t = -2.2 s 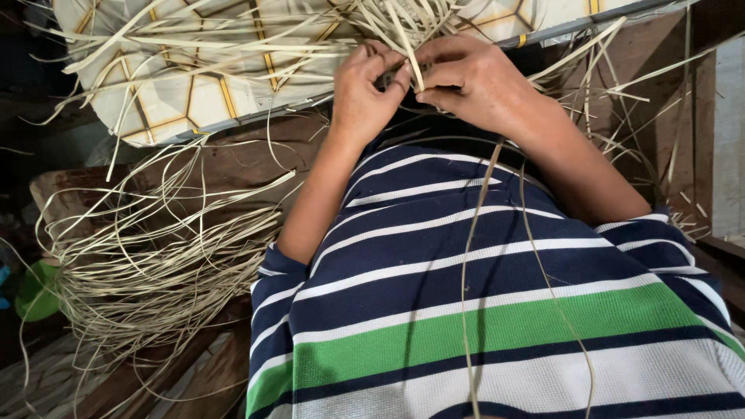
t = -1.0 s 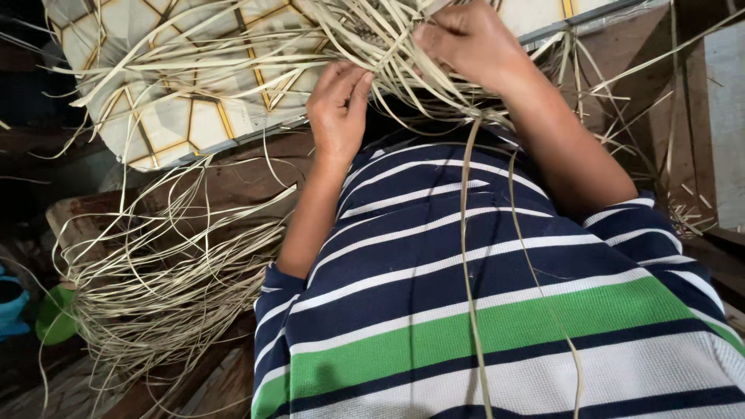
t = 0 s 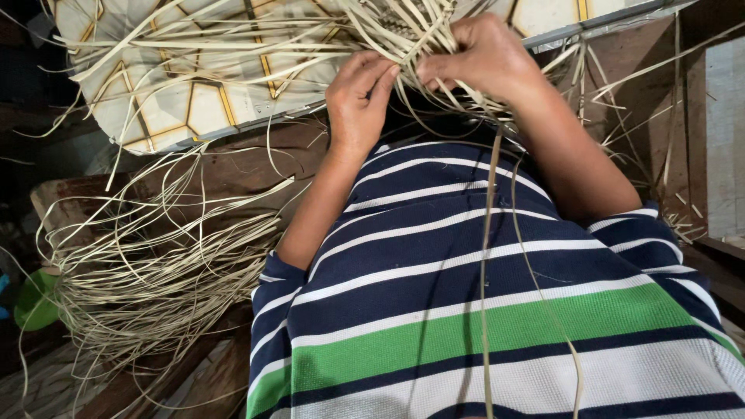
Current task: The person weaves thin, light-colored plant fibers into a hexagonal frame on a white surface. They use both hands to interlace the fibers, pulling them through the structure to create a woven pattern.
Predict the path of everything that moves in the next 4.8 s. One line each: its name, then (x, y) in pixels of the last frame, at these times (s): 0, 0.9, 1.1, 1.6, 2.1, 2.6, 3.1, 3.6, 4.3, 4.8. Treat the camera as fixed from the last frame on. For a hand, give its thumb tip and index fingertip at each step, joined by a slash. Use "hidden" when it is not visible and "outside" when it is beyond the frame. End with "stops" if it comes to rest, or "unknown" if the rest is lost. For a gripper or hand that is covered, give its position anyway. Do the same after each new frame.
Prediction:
left hand: (394, 67)/(396, 65) (396, 69)/(400, 64) (401, 67)/(403, 66) (375, 73)/(389, 71) (408, 69)/(399, 70) (403, 69)/(405, 61) (405, 61)/(400, 65) (410, 66)/(400, 62) (361, 69)/(368, 57) (384, 57)/(391, 39)
right hand: (415, 68)/(425, 70) (426, 86)/(421, 79) (417, 75)/(422, 76) (418, 75)/(425, 77) (422, 75)/(426, 79) (431, 58)/(429, 47) (425, 45)/(416, 46) (426, 62)/(429, 54) (412, 60)/(421, 46) (412, 54)/(420, 45)

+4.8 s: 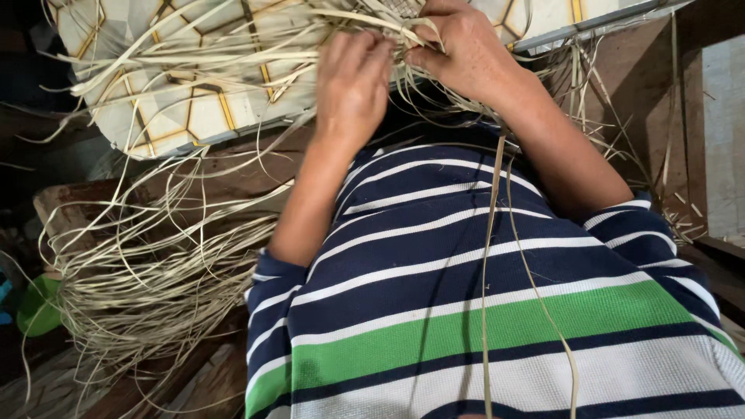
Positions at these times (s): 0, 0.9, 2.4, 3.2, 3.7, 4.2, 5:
woven plant-fiber piece with long loose strands: (393, 28) (396, 19) (410, 26) (401, 20) (390, 26) (406, 21) (399, 22)
left hand: (379, 60)/(386, 43) (406, 62)/(402, 65) (402, 57)/(408, 52) (407, 46)/(402, 53) (405, 51)/(398, 47) (406, 51)/(404, 44) (404, 53)/(401, 40)
right hand: (407, 57)/(415, 49) (407, 46)/(431, 52) (428, 69)/(430, 73) (423, 35)/(445, 40) (405, 51)/(400, 40) (418, 95)/(421, 91) (426, 67)/(416, 70)

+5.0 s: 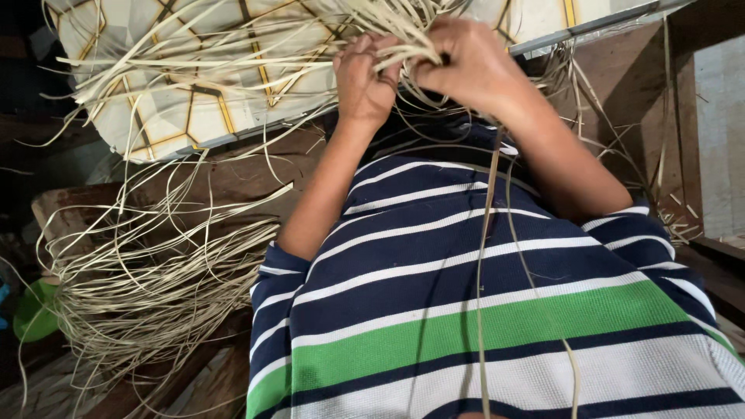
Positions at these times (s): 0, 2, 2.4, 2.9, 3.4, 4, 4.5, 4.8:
left hand: (402, 56)/(399, 43) (377, 43)/(378, 42) (408, 59)/(404, 50) (389, 70)/(401, 65) (401, 63)/(400, 68) (406, 55)/(401, 44) (406, 58)/(398, 47) (409, 54)/(408, 53)
right hand: (423, 69)/(413, 73) (428, 89)/(422, 76) (425, 67)/(428, 62) (414, 57)/(431, 53) (418, 66)/(425, 60) (424, 52)/(416, 35) (413, 67)/(416, 56) (417, 99)/(431, 90)

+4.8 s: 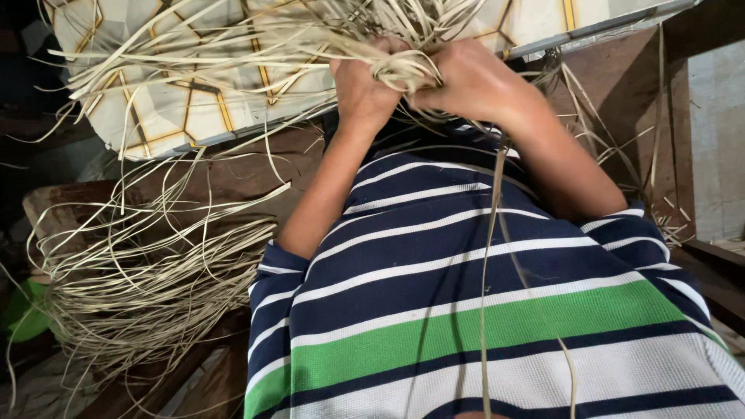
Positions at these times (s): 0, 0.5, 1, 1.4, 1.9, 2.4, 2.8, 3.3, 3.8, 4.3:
left hand: (410, 57)/(408, 56) (401, 61)/(407, 55) (404, 54)/(401, 57) (397, 57)/(403, 52) (390, 48)/(408, 58) (410, 57)/(412, 52) (416, 55)/(408, 49) (410, 54)/(408, 59) (412, 62)/(415, 46) (413, 60)/(406, 43)
right hand: (417, 102)/(432, 93) (417, 75)/(421, 57) (434, 44)/(428, 29) (433, 77)/(435, 73) (429, 68)/(442, 64) (418, 45)/(432, 20) (418, 41)/(411, 34) (420, 58)/(421, 47) (427, 74)/(432, 63) (430, 63)/(430, 56)

